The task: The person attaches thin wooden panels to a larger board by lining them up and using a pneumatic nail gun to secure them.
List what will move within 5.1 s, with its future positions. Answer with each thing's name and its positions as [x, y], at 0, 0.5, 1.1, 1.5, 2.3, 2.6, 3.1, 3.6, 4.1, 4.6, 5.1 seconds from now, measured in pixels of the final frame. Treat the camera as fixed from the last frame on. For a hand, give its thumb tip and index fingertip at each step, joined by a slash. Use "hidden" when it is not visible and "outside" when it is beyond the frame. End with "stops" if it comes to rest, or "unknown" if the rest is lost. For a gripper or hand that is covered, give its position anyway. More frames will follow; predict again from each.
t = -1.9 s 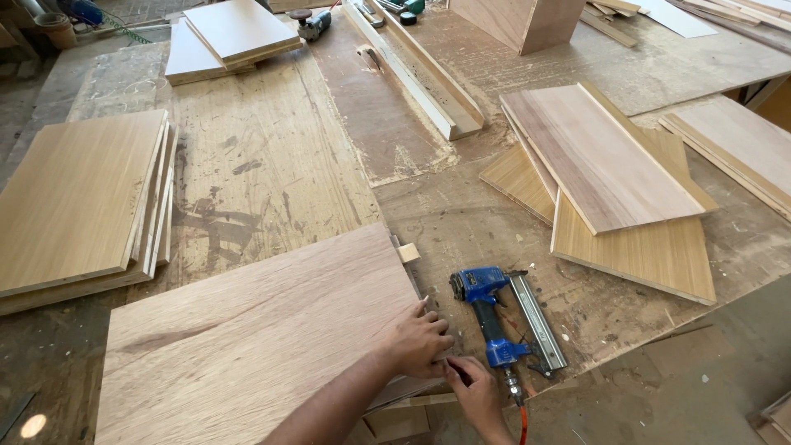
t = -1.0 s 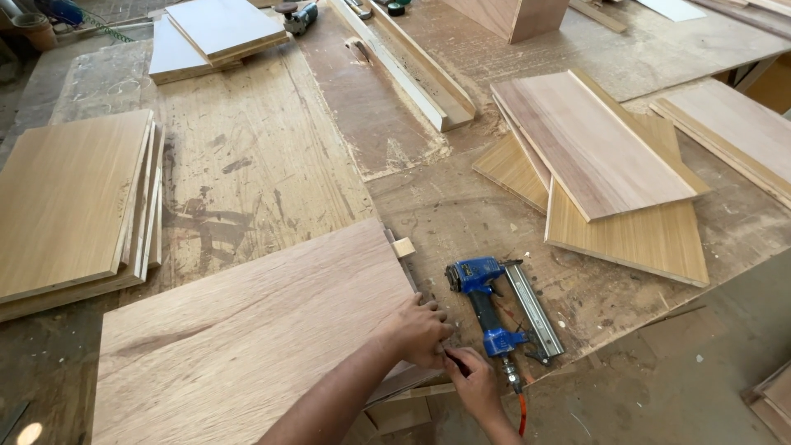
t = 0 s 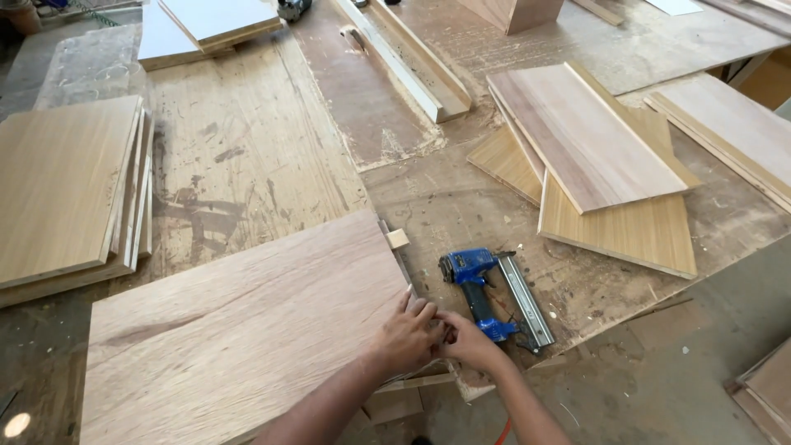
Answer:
left hand: [439, 349]/[444, 330] [447, 350]/[444, 335] [444, 348]/[443, 334] [439, 349]/[439, 327] [435, 356]/[431, 332] [430, 361]/[432, 339] [431, 389]/[437, 364] [422, 393]/[427, 372] [435, 389]/[438, 371] [431, 390]/[441, 373] [448, 381]/[441, 366]
right hand: [430, 353]/[423, 317] [434, 358]/[420, 317] [433, 354]/[420, 316] [431, 350]/[432, 312] [433, 346]/[437, 336] [434, 353]/[435, 339] [432, 381]/[433, 368] [430, 378]/[425, 375] [433, 379]/[428, 372] [435, 377]/[433, 378] [442, 371]/[436, 365]

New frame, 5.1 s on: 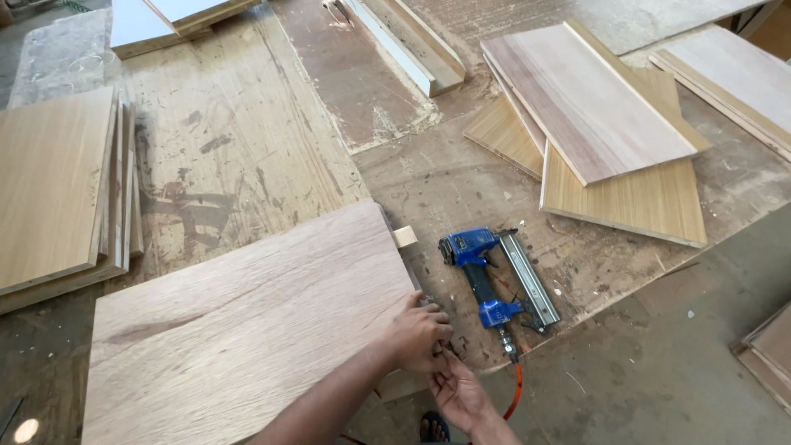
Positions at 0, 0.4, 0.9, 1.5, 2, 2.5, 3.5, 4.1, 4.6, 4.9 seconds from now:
blue pneumatic nail gun: [496, 277] [496, 277] [496, 277] [492, 277] [567, 271] [509, 352] [559, 346] [525, 342] [536, 280] [534, 281]
thin plywood panel with dark grain streak: [250, 331] [263, 328] [266, 333] [264, 339] [267, 335] [266, 332] [270, 334] [268, 334] [269, 336] [273, 329]
left hand: [450, 364]/[443, 349] [464, 353]/[459, 334] [460, 349]/[454, 336] [451, 351]/[454, 334] [433, 350]/[438, 330] [433, 344]/[434, 327] [446, 351]/[457, 328] [453, 351]/[459, 324] [442, 350]/[450, 328] [273, 411]/[257, 422]
right hand: [444, 353]/[439, 347] [460, 347]/[455, 341] [462, 351]/[458, 336] [469, 293]/[481, 263] [565, 284]/[573, 271] [501, 359]/[530, 361] [544, 343]/[560, 356] [509, 347]/[530, 345] [528, 260]/[539, 272] [530, 261]/[545, 277]

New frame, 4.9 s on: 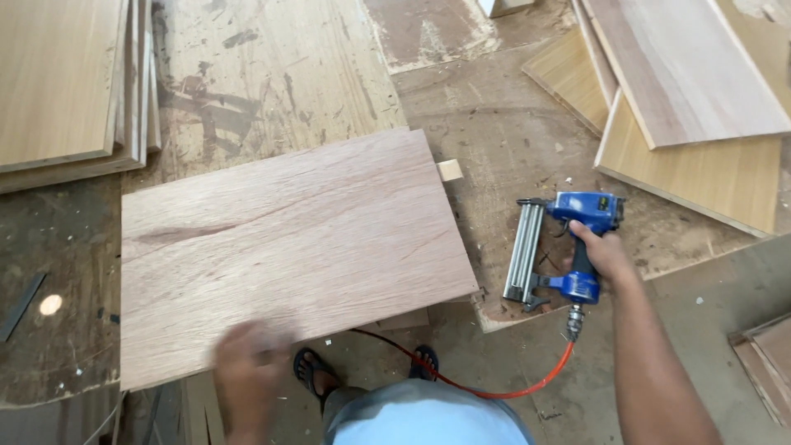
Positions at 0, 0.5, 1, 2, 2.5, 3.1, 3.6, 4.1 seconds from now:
blue pneumatic nail gun: [569, 245] [564, 249] [564, 249] [564, 249] [564, 249] [563, 248] [577, 243] [535, 295]
thin plywood panel with dark grain streak: [292, 251] [293, 251] [295, 246] [342, 236] [334, 240] [287, 252] stops
left hand: [286, 330]/[269, 337] [154, 361]/[153, 391] [152, 354]/[127, 390] unknown
right hand: [570, 223]/[581, 242] [469, 273]/[471, 267] [465, 281]/[468, 275] [471, 291]/[467, 274] [470, 292]/[465, 275] [573, 230]/[600, 239] [570, 249]/[583, 236] [518, 297]/[542, 301]

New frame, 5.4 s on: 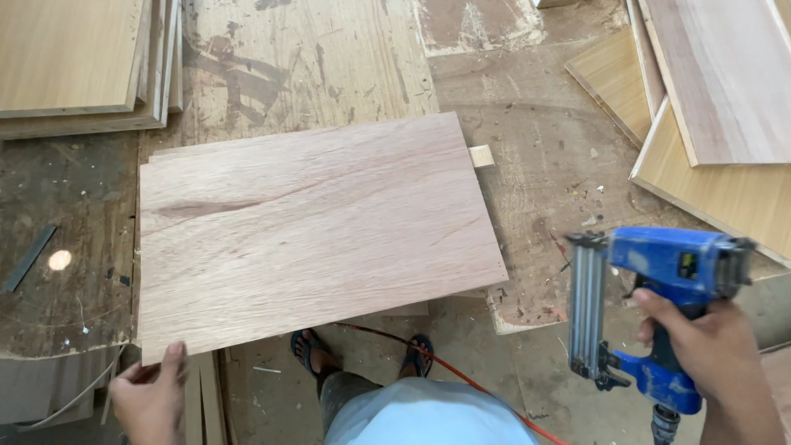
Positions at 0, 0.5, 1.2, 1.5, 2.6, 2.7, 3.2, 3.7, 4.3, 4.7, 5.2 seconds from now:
blue pneumatic nail gun: [653, 309] [639, 328] [583, 295] [592, 298] [600, 292] [601, 289] [632, 257] [604, 268] [598, 272] [652, 253] [529, 298]
left hand: [173, 341]/[132, 363] [364, 319]/[367, 277] [492, 355]/[468, 306] [506, 373]/[477, 291] [378, 261]/[413, 232] [354, 262]/[404, 218] [371, 327]/[367, 295] [210, 349]/[144, 352] [447, 293]/[456, 269] [454, 293]/[455, 269] [437, 301]/[442, 272]
right hand: [636, 295]/[640, 303] [646, 311]/[642, 313] [607, 284]/[593, 285] [629, 281]/[607, 293] [622, 286]/[613, 291] [628, 286]/[613, 292] [664, 241]/[655, 260] [619, 256]/[618, 274] [612, 267]/[615, 287] [655, 244]/[663, 248] [527, 315]/[542, 312]

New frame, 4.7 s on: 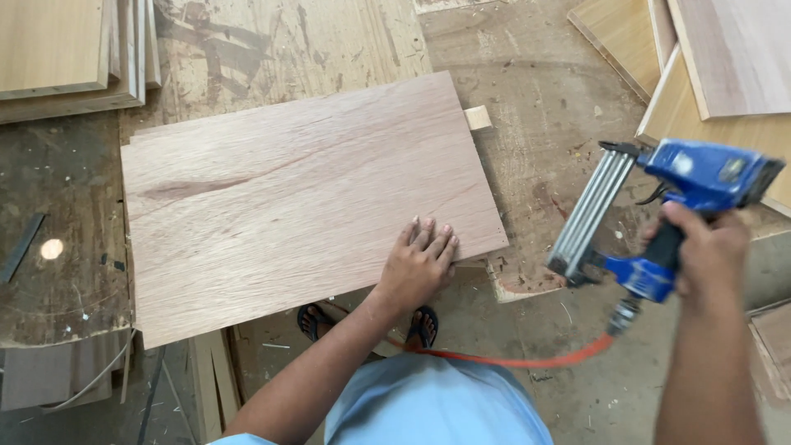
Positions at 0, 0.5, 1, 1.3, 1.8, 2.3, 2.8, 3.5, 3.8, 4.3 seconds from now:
blue pneumatic nail gun: [661, 213] [532, 264] [512, 259] [489, 265] [434, 266] [438, 249] [333, 279] [305, 286] [248, 297] [216, 310]
thin plywood panel with dark grain streak: [307, 206] [307, 206] [306, 204] [309, 201] [310, 203] [304, 189] [291, 186] [278, 190] [278, 190] [273, 194]
left hand: [455, 263]/[455, 238] [438, 271]/[442, 242] [434, 268]/[440, 243] [362, 288]/[370, 262] [356, 291]/[361, 268] [324, 280]/[331, 255] [248, 299]/[245, 273] [186, 313]/[181, 295] [168, 322]/[148, 298] [180, 341]/[167, 329]
right hand: [665, 203]/[673, 207] [529, 282]/[546, 278] [512, 274]/[536, 263] [491, 282]/[513, 284] [448, 287]/[459, 281] [428, 264]/[448, 273] [334, 296]/[355, 289] [296, 299]/[326, 294] [246, 315]/[267, 313] [217, 330]/[237, 326]

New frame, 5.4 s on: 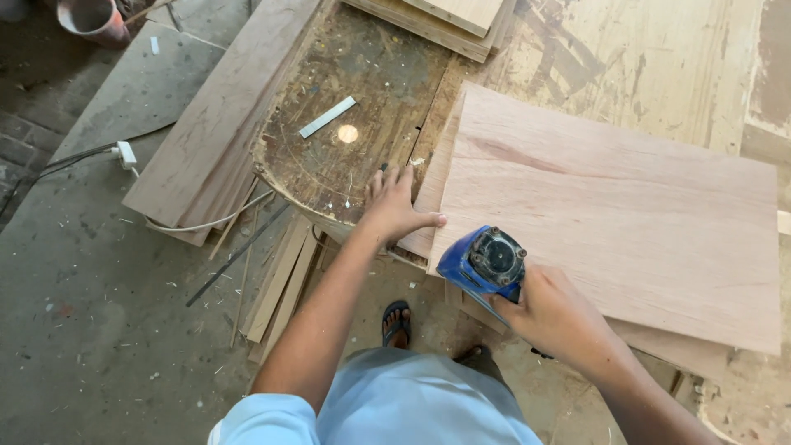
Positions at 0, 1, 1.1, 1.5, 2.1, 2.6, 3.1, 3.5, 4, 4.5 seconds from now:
blue pneumatic nail gun: [486, 272] [544, 285] [543, 286] [553, 301] [643, 329] [637, 332] [649, 345] [733, 363] [733, 354] [736, 367]
left hand: [449, 223]/[408, 164] [448, 222]/[412, 165] [448, 222]/[411, 165] [449, 223]/[412, 166] [522, 272]/[525, 240] [515, 302]/[531, 267] [516, 299]/[532, 266] [560, 313]/[566, 269] [551, 309]/[568, 274] [558, 312]/[571, 274]
right hand: [494, 296]/[509, 298] [542, 301]/[555, 303] [542, 301]/[557, 303] [552, 319]/[566, 321] [627, 330]/[648, 362] [631, 336]/[666, 372] [642, 351]/[672, 375] [719, 359]/[741, 395] [723, 364]/[742, 382] [730, 378]/[755, 398]

